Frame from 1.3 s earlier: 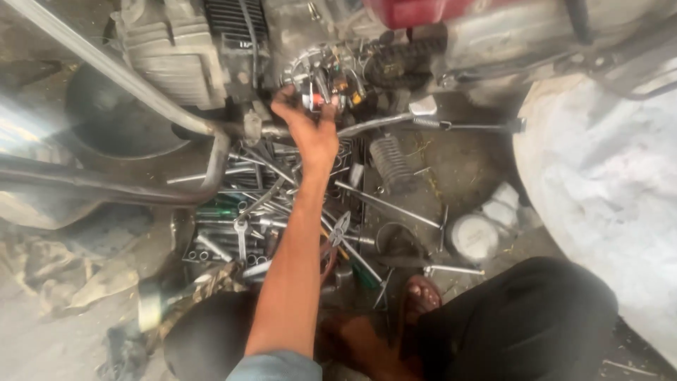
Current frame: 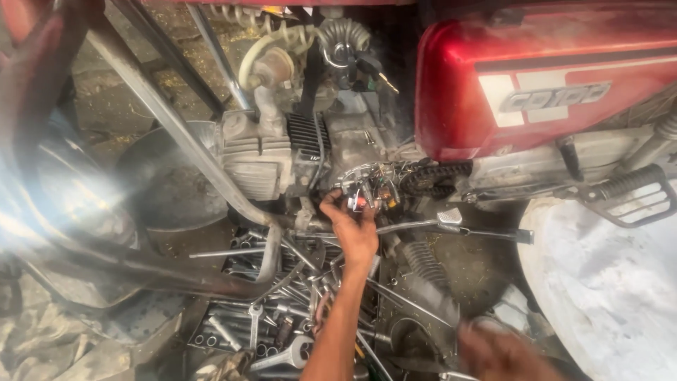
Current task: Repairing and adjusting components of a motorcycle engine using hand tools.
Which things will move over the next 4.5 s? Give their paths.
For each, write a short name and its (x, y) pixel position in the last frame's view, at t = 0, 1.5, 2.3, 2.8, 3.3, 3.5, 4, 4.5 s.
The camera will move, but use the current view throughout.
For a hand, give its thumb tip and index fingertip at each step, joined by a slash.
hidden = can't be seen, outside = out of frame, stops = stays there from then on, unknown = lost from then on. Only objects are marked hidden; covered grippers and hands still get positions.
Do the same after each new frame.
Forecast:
pliers with reddish handles: (450, 312) (428, 200) (435, 193) (432, 192) (429, 204) (435, 193) stops
right hand: (492, 378)/(482, 362) (438, 207)/(437, 214) (469, 216)/(454, 191) (463, 211)/(451, 190) (437, 215)/(442, 210) (466, 217)/(463, 202) (467, 207)/(451, 186) (458, 207)/(454, 192)

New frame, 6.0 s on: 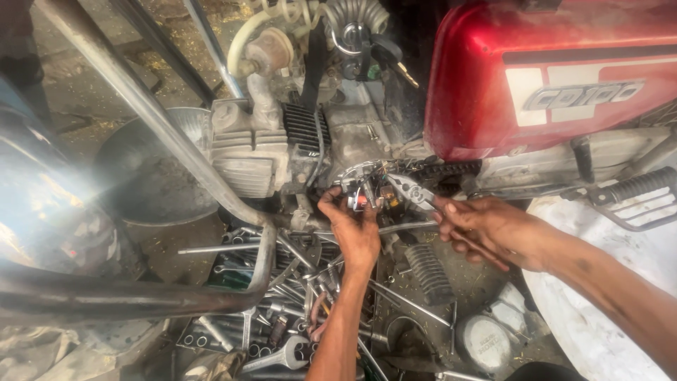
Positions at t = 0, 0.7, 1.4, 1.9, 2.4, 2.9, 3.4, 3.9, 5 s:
pliers with reddish handles: (434, 206) (438, 193) (448, 222) hidden hidden hidden hidden hidden hidden
left hand: (371, 202)/(342, 189) (370, 203)/(341, 190) (369, 204)/(340, 189) (385, 205)/(348, 188) (387, 203)/(350, 183) (384, 200)/(348, 183) stops
right hand: (442, 211)/(439, 229) (477, 216)/(453, 187) (462, 228)/(446, 231) (484, 345)/(478, 334) (418, 188)/(408, 178) (401, 175)/(397, 169) (396, 172)/(393, 169) (390, 168)/(388, 169) (395, 166)/(390, 172)

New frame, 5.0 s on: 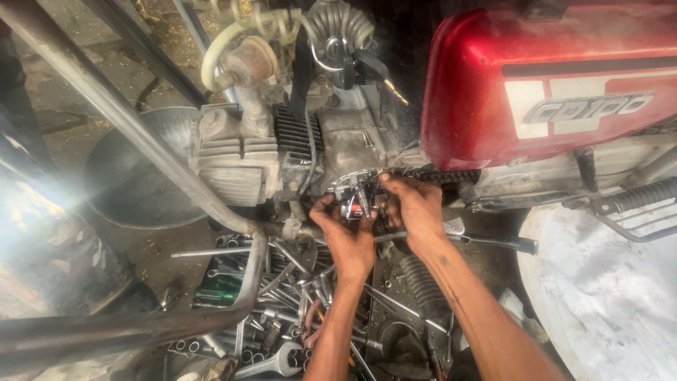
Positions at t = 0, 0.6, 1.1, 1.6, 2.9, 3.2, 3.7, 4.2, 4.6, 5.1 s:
left hand: (372, 212)/(334, 196) (371, 211)/(335, 196) (372, 216)/(334, 196) (374, 215)/(333, 195) (370, 217)/(354, 201) (375, 213)/(365, 197) (370, 213)/(344, 189) (377, 214)/(354, 194) stops
right hand: (386, 179)/(381, 183) (382, 188)/(382, 182) (387, 186)/(383, 180) (379, 187)/(380, 183) (379, 188)/(378, 186) (380, 187)/(379, 184) (377, 188)/(374, 184) (382, 189)/(380, 186) (387, 192)/(383, 186) (384, 194)/(382, 190)

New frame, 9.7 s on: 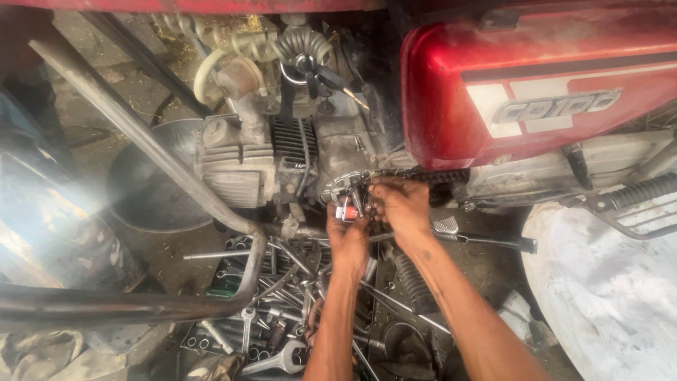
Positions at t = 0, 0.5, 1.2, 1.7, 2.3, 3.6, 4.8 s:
stator plate with red coil: (353, 203) (355, 204) (359, 203) (358, 203) (357, 204) (369, 206) (378, 212)
left hand: (369, 210)/(353, 196) (368, 209)/(348, 197) (373, 211)/(354, 197) (373, 212)/(353, 194) (374, 211)/(355, 193) (366, 223)/(350, 203) (384, 193)/(380, 194)
right hand: (374, 188)/(373, 183) (390, 196)/(386, 193) (386, 195)/(378, 193) (382, 194)/(383, 182) (379, 193)/(378, 186) (384, 220)/(390, 213) (375, 218)/(372, 211)

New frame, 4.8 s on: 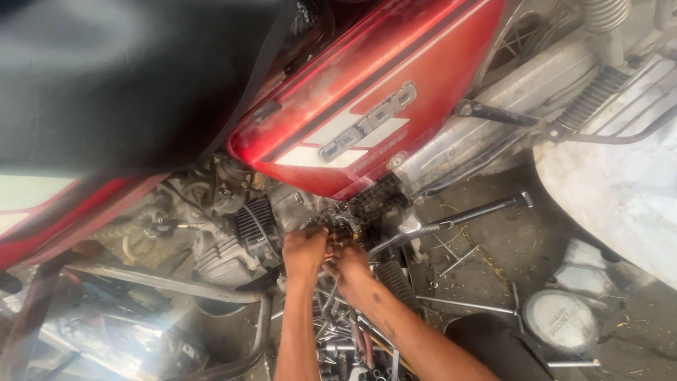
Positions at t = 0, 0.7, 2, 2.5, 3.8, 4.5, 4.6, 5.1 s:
left hand: (321, 229)/(324, 228) (325, 224)/(319, 243) (326, 226)/(323, 237) (325, 229)/(325, 228) (326, 224)/(327, 234) (329, 223)/(322, 229) stops

